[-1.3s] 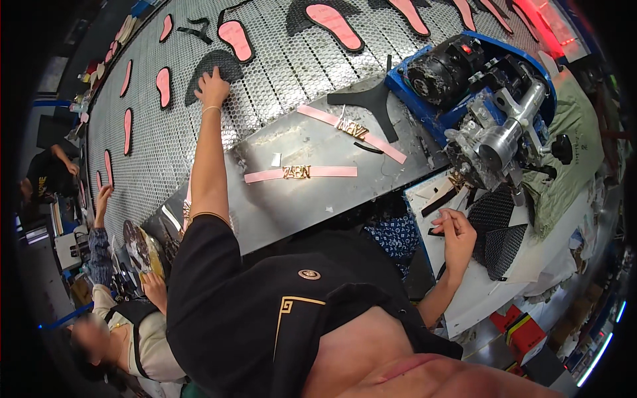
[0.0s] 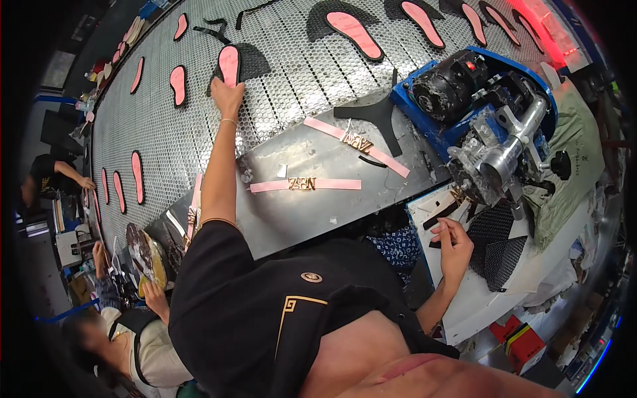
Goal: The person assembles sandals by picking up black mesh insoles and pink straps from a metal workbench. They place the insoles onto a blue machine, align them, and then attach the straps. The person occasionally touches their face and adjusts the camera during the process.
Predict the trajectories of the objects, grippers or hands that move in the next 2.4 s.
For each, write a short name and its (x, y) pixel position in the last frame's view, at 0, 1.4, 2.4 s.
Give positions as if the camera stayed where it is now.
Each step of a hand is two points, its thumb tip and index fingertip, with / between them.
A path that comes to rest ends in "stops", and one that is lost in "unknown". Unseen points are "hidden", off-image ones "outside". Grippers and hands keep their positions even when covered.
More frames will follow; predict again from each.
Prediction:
pink sandal sole with black edge: (229, 66) (269, 79) (269, 79)
black mesh piece: (503, 259) (427, 224) (419, 208)
left hand: (241, 83)/(215, 77) (435, 243)/(448, 225) (406, 185)/(414, 191)
right hand: (443, 225)/(440, 220) (437, 285)/(455, 266) (465, 228)/(460, 218)

